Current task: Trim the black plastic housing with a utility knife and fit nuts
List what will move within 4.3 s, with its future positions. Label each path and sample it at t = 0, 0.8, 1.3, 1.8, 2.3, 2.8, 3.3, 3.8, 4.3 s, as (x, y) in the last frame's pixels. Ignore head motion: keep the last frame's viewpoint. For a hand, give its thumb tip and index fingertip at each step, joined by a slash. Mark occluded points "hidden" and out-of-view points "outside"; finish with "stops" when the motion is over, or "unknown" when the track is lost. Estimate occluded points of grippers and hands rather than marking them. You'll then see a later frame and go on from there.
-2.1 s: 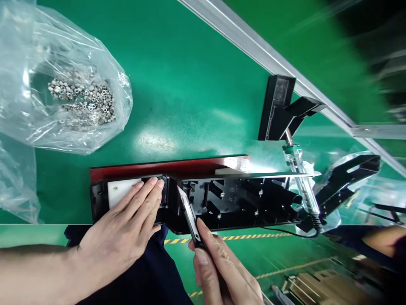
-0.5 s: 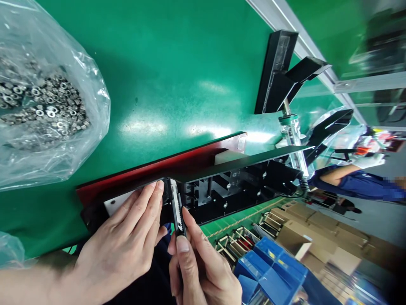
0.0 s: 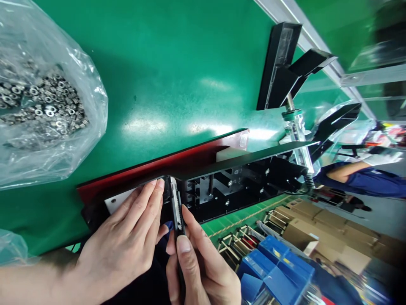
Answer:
black utility knife: (178, 219) (168, 216) (174, 219) (172, 218) (171, 217) (182, 204) (184, 203) (184, 199) (178, 184)
long black plastic housing: (209, 190) (207, 188) (209, 186) (208, 187) (207, 187) (209, 186) (209, 187) (214, 186) (218, 186)
left hand: (163, 222)/(164, 189) (139, 236)/(155, 203) (140, 234)/(155, 202) (139, 234)/(155, 203) (139, 235)/(156, 202) (141, 230)/(154, 202) (142, 231)/(154, 203) (162, 237)/(165, 204) (173, 220)/(189, 194)
right hand: (180, 236)/(181, 206) (166, 231)/(173, 201) (169, 236)/(177, 206) (171, 237)/(180, 207) (169, 233)/(178, 202) (194, 229)/(183, 191) (197, 230)/(183, 197) (201, 232)/(187, 196) (203, 233)/(184, 199)

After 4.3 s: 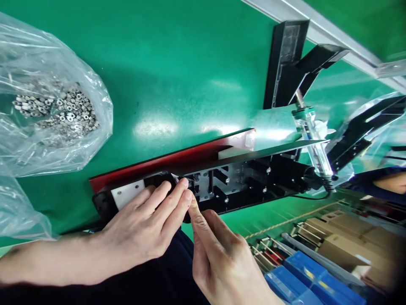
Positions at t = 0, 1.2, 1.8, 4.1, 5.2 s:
black utility knife: (178, 180) (213, 215) (215, 220) (197, 214) (191, 204)
long black plastic housing: (214, 182) (215, 181) (217, 188) (215, 105) (210, 110)
left hand: (171, 212)/(187, 190) (169, 215)/(187, 192) (166, 219)/(190, 199) (177, 220)/(185, 211) (170, 213)/(175, 195)
right hand: (201, 226)/(183, 193) (220, 229)/(194, 194) (222, 235)/(193, 198) (200, 226)/(188, 195) (193, 214)/(184, 186)

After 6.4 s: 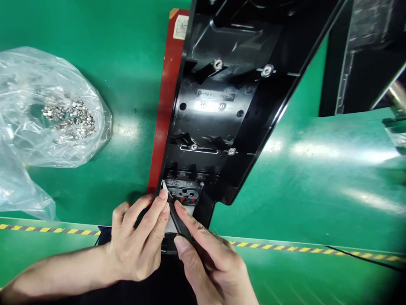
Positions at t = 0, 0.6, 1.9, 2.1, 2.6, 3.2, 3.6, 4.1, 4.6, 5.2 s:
black utility knife: (180, 224) (179, 223) (172, 216) (172, 209) (172, 200) (174, 200) (175, 198) (176, 195) (185, 206) (206, 249)
left hand: (152, 230)/(165, 210) (153, 230)/(168, 212) (155, 231)/(167, 208) (153, 227)/(167, 205) (155, 226)/(171, 201) (156, 229)/(172, 207) (155, 226)/(172, 203) (154, 225)/(173, 200) (155, 226)/(169, 205) (158, 234)/(172, 218)
right hand: (180, 234)/(171, 198) (184, 237)/(180, 205) (181, 232)/(175, 192) (187, 237)/(174, 195) (201, 239)/(179, 193) (204, 241)/(182, 199) (208, 240)/(178, 194) (212, 237)/(181, 190) (216, 247)/(194, 204) (201, 261)/(197, 221)

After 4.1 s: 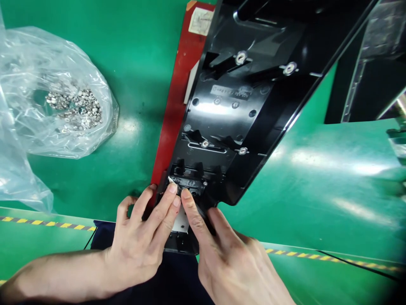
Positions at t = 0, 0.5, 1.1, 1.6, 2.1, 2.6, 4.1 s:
black utility knife: (180, 193) (188, 205) (208, 249) (178, 208) (177, 205) (176, 202) (174, 200)
left hand: (155, 222)/(176, 198) (157, 224)/(171, 203) (160, 231)/(175, 216) (164, 243)/(182, 223) (161, 236)/(177, 216) (160, 233)/(176, 212) (158, 230)/(173, 213)
right hand: (213, 237)/(185, 188) (217, 247)/(199, 204) (202, 261)/(200, 220) (177, 233)/(172, 195) unknown

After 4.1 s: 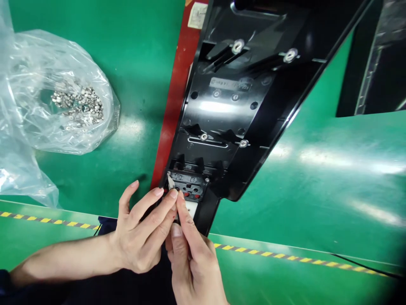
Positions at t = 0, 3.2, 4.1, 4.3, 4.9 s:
black utility knife: (176, 197) (212, 222) (296, 198) (289, 188) (321, 214)
long black plastic housing: (227, 112) (228, 136) (224, 156) (224, 156) (217, 205)
empty clear plastic bag: (14, 119) (14, 119) (14, 119) (14, 119) outside
left hand: (159, 225)/(175, 209) (168, 179)/(171, 178) (109, 219)/(121, 202) (157, 209)/(142, 167) (37, 141)/(45, 124)
right hand: (173, 228)/(178, 193) (232, 263)/(274, 269) (311, 233)/(369, 221) (344, 251)/(354, 237) unknown

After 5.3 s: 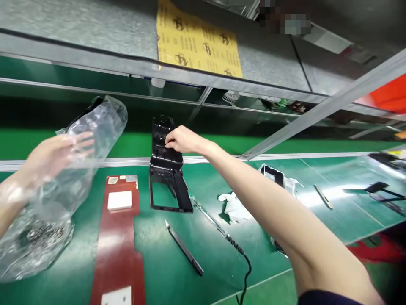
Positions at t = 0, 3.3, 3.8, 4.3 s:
long black plastic housing: (167, 165) (106, 280) (113, 230) (77, 266)
empty clear plastic bag: (79, 157) (115, 221) (105, 247) (108, 235)
left hand: (78, 141)/(80, 143) (116, 201)/(133, 202) (81, 199)/(91, 205) (58, 240)/(79, 229)
right hand: (169, 145)/(167, 147) (125, 278)/(116, 258) (118, 244)/(115, 240) (96, 263)/(91, 252)

